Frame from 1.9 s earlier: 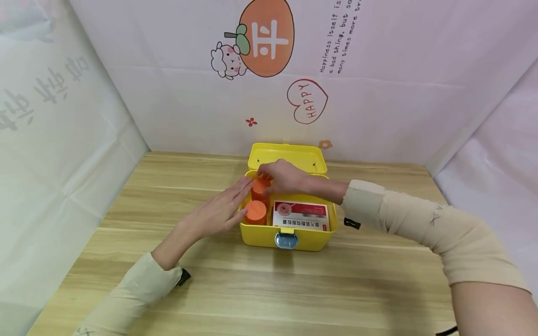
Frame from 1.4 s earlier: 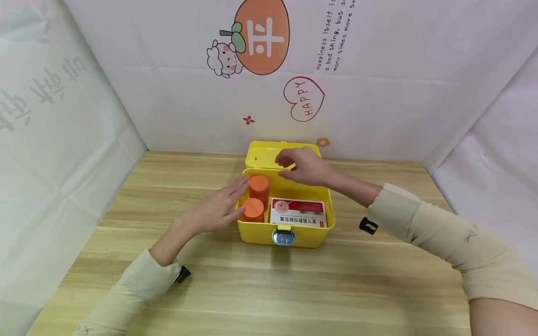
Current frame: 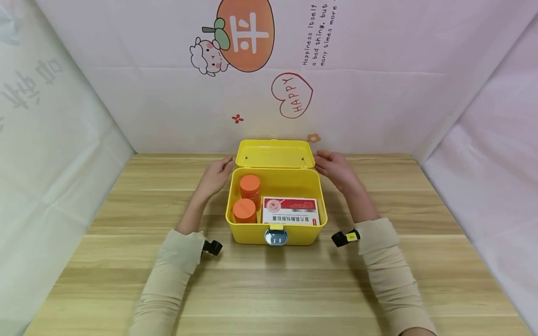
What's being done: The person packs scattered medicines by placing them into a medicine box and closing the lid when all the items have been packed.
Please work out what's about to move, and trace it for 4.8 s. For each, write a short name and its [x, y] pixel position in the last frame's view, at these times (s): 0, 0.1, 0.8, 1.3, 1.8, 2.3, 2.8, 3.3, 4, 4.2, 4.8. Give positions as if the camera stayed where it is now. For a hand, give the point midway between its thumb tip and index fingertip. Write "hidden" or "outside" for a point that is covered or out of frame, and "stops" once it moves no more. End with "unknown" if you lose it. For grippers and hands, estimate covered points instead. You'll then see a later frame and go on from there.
yellow medicine box lid: [275, 154] [275, 154] [275, 153] [275, 150] [275, 147] [275, 142] [276, 139] [277, 135] stops
left hand: [238, 158] [240, 158] [244, 157] [243, 156] [243, 155] [243, 152] [242, 150] stops
right hand: [321, 155] [319, 156] [315, 157] [315, 155] [316, 153] [318, 146] [319, 143] [317, 142] [321, 146] stops

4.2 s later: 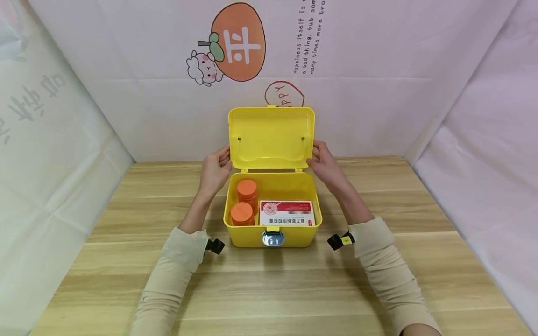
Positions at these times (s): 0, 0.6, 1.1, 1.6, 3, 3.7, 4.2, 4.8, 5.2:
yellow medicine box lid: [272, 138] [272, 138] [272, 138] [273, 140] [273, 149] [274, 162] [274, 170] [274, 176] [274, 181]
left hand: [237, 151] [236, 153] [235, 155] [235, 157] [231, 164] [232, 171] [232, 180] stops

